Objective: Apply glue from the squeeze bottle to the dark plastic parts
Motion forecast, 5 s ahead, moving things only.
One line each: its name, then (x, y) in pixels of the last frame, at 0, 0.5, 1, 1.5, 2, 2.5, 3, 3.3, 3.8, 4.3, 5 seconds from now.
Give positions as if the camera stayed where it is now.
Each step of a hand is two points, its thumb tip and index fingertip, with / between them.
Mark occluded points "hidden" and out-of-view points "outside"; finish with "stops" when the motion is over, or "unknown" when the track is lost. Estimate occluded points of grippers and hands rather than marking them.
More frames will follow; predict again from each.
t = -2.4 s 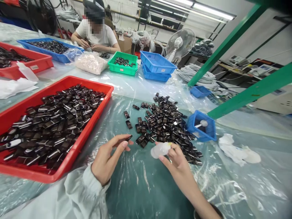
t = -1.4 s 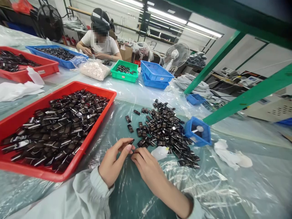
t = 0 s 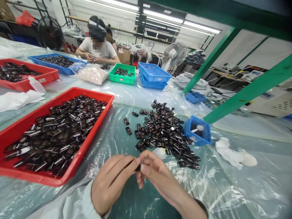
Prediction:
translucent glue squeeze bottle: (159, 153) (159, 153) (160, 154) (168, 157) (171, 165) (168, 170) (168, 169) (168, 170) (169, 171) (170, 172) (170, 167)
dark glossy plastic part: (129, 131) (129, 131) (126, 135) (126, 156) (135, 155) (137, 161) (138, 164) (138, 164) (139, 167) (139, 168) (139, 159)
left hand: (127, 173)/(140, 163) (122, 134)/(121, 130) (129, 133)/(130, 131) (134, 150)/(126, 160) (138, 157)/(143, 153) (141, 164)/(147, 158) (143, 167)/(148, 160) (142, 167)/(148, 160) (144, 171)/(149, 163) (144, 171)/(149, 163) (136, 161)/(144, 152)
right hand: (140, 166)/(139, 164) (161, 159)/(166, 145) (156, 158)/(157, 150) (165, 160)/(162, 148) (171, 165)/(164, 158) (168, 170)/(161, 165) (170, 170)/(164, 163) (169, 170)/(163, 164) (171, 170)/(164, 166) (170, 170)/(165, 166) (170, 167)/(166, 161)

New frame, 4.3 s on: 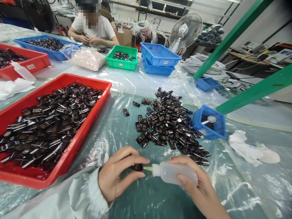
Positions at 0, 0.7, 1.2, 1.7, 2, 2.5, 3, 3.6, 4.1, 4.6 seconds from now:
translucent glue squeeze bottle: (175, 174) (176, 169) (177, 169) (180, 167) (173, 152) (164, 149) stops
dark glossy plastic part: (137, 167) (138, 157) (140, 159) (137, 154) (125, 138) (120, 138) (127, 147) (131, 163) (133, 172) hidden
left hand: (144, 171)/(150, 161) (135, 158)/(145, 149) (135, 159)/(146, 153) (132, 155)/(142, 147) (123, 140)/(129, 134) (119, 140)/(126, 133) (124, 150)/(132, 142) (128, 160)/(139, 154) (128, 167)/(143, 161) (98, 120)/(108, 104)
right hand: (176, 171)/(169, 165) (176, 167)/(171, 159) (179, 166)/(170, 161) (185, 165)/(175, 157) (169, 158)/(168, 144) (150, 166)/(145, 166) (140, 153)/(133, 157) (140, 167)/(142, 164) (136, 173)/(137, 161) (177, 156)/(182, 141)

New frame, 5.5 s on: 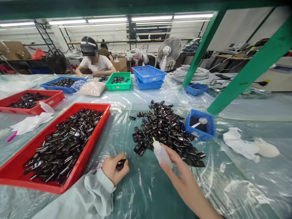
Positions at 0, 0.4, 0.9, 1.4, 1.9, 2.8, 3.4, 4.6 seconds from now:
translucent glue squeeze bottle: (162, 156) (160, 165) (160, 172) (160, 175) (159, 176) (158, 175) (159, 176) (160, 173)
dark glossy plastic part: (120, 164) (123, 158) (127, 163) (130, 169) (130, 173) (129, 174) (130, 176) (133, 169)
left hand: (127, 160)/(124, 167) (126, 157)/(129, 161) (129, 167)/(134, 162) (133, 174)/(137, 166) (134, 177)/(137, 168) (135, 177)/(137, 169) (135, 180)/(137, 171) (132, 171)/(138, 167)
right hand: (162, 159)/(160, 146) (163, 164)/(156, 157) (162, 168)/(155, 165) (161, 174)/(155, 167) (159, 180)/(156, 169) (156, 180)/(156, 170) (156, 182)/(155, 171) (157, 181)/(157, 168)

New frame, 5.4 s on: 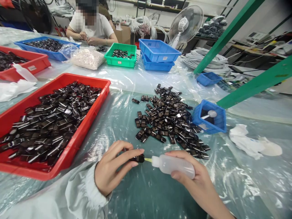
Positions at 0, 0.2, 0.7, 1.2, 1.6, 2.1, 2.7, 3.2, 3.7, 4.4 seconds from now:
translucent glue squeeze bottle: (174, 166) (175, 166) (174, 163) (161, 145) (161, 145) (161, 145) (161, 145) (161, 145) (163, 144) (165, 148)
dark glossy plastic part: (138, 158) (138, 158) (135, 153) (121, 138) (124, 142) (129, 150) (135, 166) hidden hidden hidden
dark glossy plastic part: (140, 134) (140, 134) (140, 134) (140, 134) (140, 134) (140, 134) (140, 134) (140, 134) (142, 135) (129, 139)
dark glossy plastic part: (144, 138) (144, 138) (144, 138) (144, 138) (144, 138) (144, 138) (144, 138) (144, 138) (148, 140) (150, 134)
left hand: (134, 160)/(144, 151) (133, 160)/(144, 151) (129, 153)/(139, 144) (122, 140)/(125, 134) (124, 143)/(129, 137) (128, 153)/(136, 145) (132, 169)/(144, 158) (70, 128)/(48, 106) (143, 136)/(144, 131) (134, 134)/(135, 136)
right hand: (167, 167)/(166, 157) (168, 168)/(167, 158) (170, 164)/(168, 155) (159, 149)/(166, 143) (150, 162)/(138, 157) (140, 156)/(139, 160) (141, 166)/(142, 158) (178, 154)/(179, 152) (163, 149)/(169, 144) (165, 153)/(166, 141)

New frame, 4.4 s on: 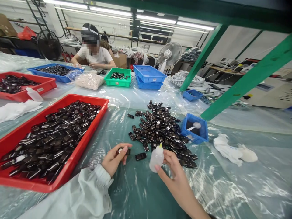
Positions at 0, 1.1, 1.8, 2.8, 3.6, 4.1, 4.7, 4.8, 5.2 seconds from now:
translucent glue squeeze bottle: (156, 159) (160, 161) (164, 168) (164, 173) (164, 174) (165, 172) (166, 166) stops
dark glossy plastic part: (125, 151) (124, 169) (130, 163) (134, 169) (135, 172) (135, 172) (137, 179) stops
left hand: (129, 146)/(130, 149) (133, 163)/(120, 174) (130, 163)/(134, 166) (131, 173)/(139, 161) (132, 175)/(140, 164) (132, 174)/(141, 166) (140, 184)/(143, 175) stops
right hand: (156, 163)/(157, 152) (158, 162)/(156, 153) (166, 168)/(163, 162) (168, 175)/(161, 167) (166, 171)/(161, 171) (165, 173)/(161, 168) (166, 163)/(164, 162) (167, 163)/(164, 162) (169, 164)/(164, 162)

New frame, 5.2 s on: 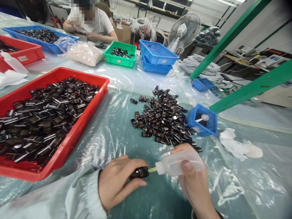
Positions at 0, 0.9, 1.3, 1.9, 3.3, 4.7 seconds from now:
translucent glue squeeze bottle: (180, 163) (182, 164) (181, 162) (180, 161) (154, 146) (154, 146)
dark glossy plastic part: (140, 173) (141, 161) (142, 164) (143, 166) (126, 146) hidden
left hand: (146, 180)/(148, 168) (136, 164)/(146, 153) (137, 166)/(147, 156) (137, 168)/(148, 157) (124, 150)/(133, 138) (97, 130)/(105, 116)
right hand: (183, 160)/(173, 156) (186, 164)/(178, 154) (186, 162)/(176, 154) (185, 159)/(175, 154) (139, 165)/(130, 164) (153, 154)/(163, 137)

